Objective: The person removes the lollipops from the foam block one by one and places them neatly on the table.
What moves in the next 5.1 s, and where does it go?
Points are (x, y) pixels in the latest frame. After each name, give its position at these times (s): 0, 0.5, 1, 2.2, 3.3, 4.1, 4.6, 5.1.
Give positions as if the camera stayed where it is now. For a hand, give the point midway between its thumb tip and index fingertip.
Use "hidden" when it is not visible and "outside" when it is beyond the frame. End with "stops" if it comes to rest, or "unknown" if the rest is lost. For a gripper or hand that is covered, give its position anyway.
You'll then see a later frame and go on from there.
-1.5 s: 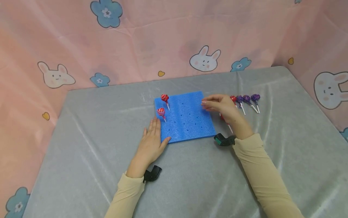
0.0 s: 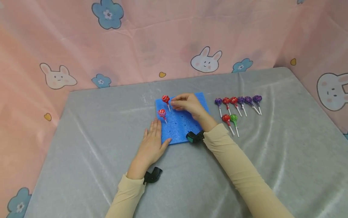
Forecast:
red lollipop: (166, 101) (166, 101) (166, 101) (174, 95) (216, 99) (237, 101) (243, 108) (243, 114)
right hand: (177, 103) (175, 103) (173, 105) (179, 100) (219, 104) (240, 106) (246, 113) (247, 119)

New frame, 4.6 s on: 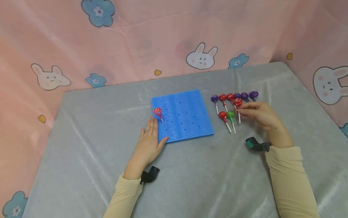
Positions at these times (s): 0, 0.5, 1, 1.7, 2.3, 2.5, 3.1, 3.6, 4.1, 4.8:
red lollipop: (238, 105) (238, 111) (238, 112) stops
right hand: (242, 110) (244, 115) (241, 117) (242, 119) (245, 117) (246, 116) (247, 113) (246, 111) (222, 110) (177, 112)

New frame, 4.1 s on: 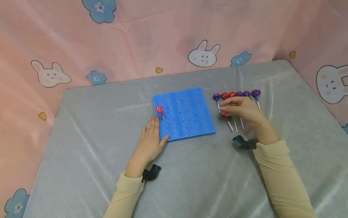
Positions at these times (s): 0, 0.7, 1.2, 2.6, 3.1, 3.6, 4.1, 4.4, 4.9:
pink lollipop: (160, 111) (160, 111) (160, 110) (162, 107) (164, 106) (174, 105) (190, 104) (201, 104) (227, 104)
right hand: (225, 108) (179, 111) (166, 110) (168, 107) (170, 106) (180, 104) (197, 103) (207, 103) (235, 104)

